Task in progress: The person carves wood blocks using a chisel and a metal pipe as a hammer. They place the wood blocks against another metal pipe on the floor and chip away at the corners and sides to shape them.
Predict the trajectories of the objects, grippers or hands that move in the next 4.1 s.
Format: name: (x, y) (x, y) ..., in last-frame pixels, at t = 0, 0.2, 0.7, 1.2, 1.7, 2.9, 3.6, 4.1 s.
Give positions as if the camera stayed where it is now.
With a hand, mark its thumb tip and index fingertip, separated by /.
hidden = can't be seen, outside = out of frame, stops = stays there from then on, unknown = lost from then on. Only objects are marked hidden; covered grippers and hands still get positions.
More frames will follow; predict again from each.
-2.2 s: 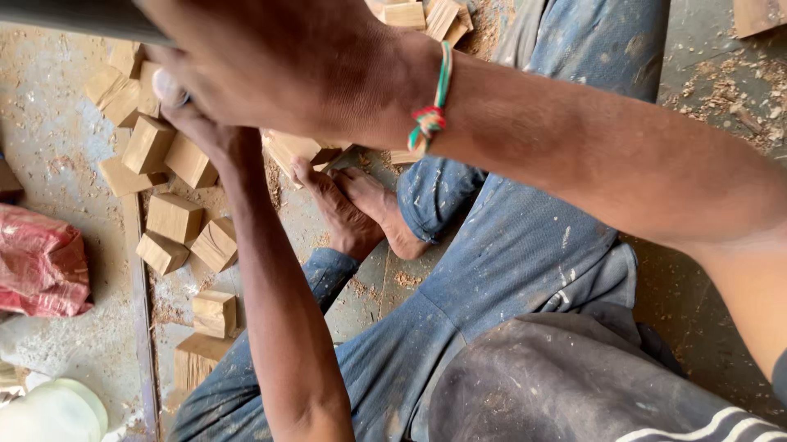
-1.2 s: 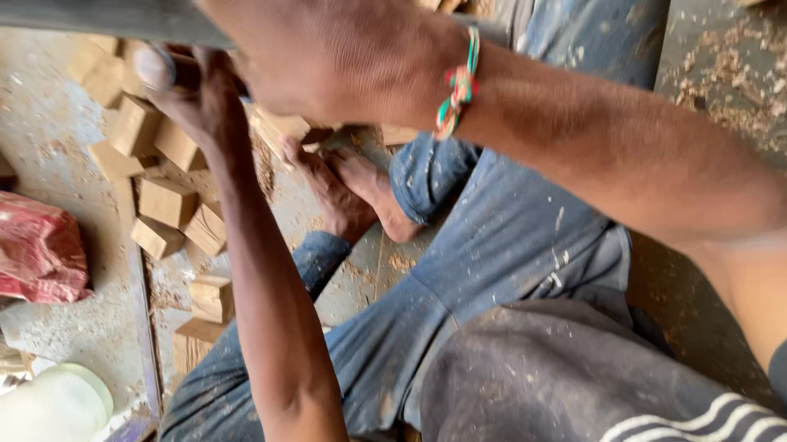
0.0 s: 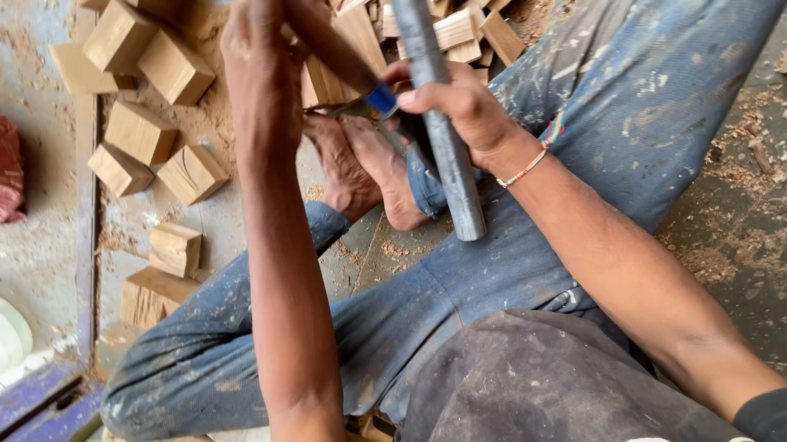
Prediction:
wooden-handled chisel with blue collar: (366, 83) (402, 50) (423, 24) outside (421, 7) (427, 12) stops
grey metal pipe: (433, 92) (449, 87) (458, 68) (463, 47) stops
square wood block with dark grain: (322, 81) (322, 81) (284, 47) (298, 47) (299, 54) (280, 39) (293, 63) (291, 68)
left hand: outside/(277, 3) (314, 50)/(243, 32) (275, 77)/(254, 41) (276, 91)/outside (266, 111)/outside (244, 52)/(289, 55) (287, 92)/(273, 66) (288, 93)/(267, 37)
right hand: (410, 100)/(384, 81) (426, 60)/(408, 65) (445, 34)/(429, 42) (448, 22)/(433, 36) (441, 25)/(432, 37) (446, 26)/(434, 37) stops

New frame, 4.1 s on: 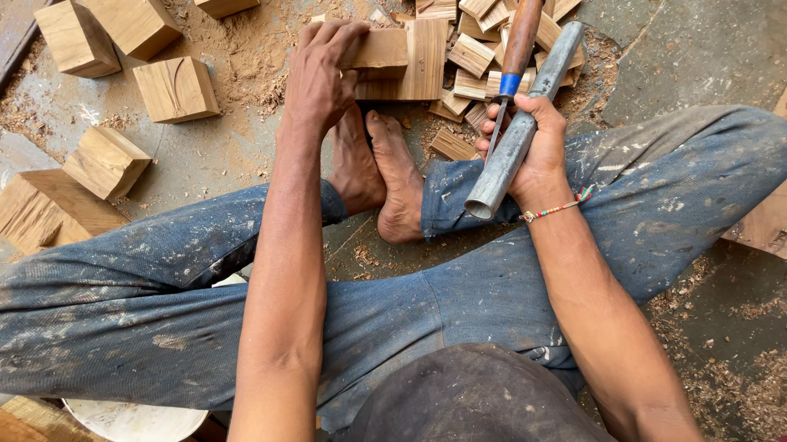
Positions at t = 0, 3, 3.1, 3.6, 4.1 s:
wooden-handled chisel with blue collar: (512, 76) (519, 92) stops
grey metal pipe: (526, 119) (518, 137) (520, 142) (525, 139) (532, 128)
square wood block with dark grain: (373, 52) hidden (367, 72) (338, 95) (350, 82)
right hand: (523, 95)/(506, 101) (530, 90)/(502, 99) (534, 94)/(505, 103) (536, 92)/(510, 100) (535, 83)/(510, 88)

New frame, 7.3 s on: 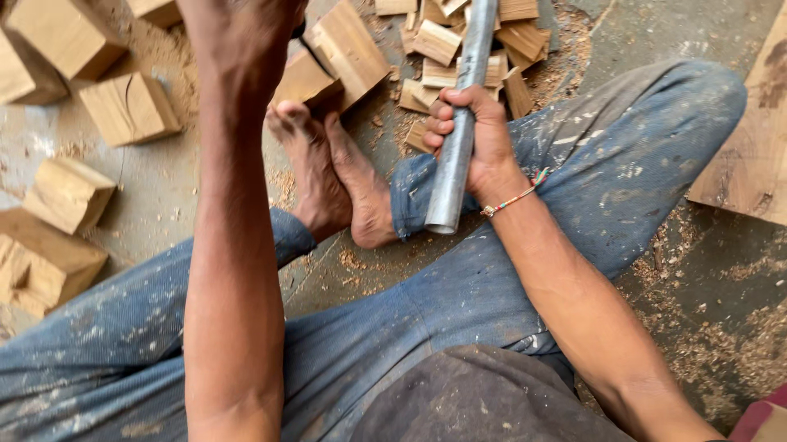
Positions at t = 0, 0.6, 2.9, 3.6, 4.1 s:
wooden-handled chisel with blue collar: (299, 31) (290, 24) hidden (219, 47) (241, 36)
grey metal pipe: (465, 108) (470, 106) (559, 23) (483, 126) (492, 127)
left hand: outside outside outside/(346, 8) outside/(161, 4) outside/(208, 2)
right hand: (453, 91)/(449, 93) (453, 100)/(447, 91) (500, 67)/(505, 35) (457, 132)/(464, 130) (468, 122)/(480, 128)

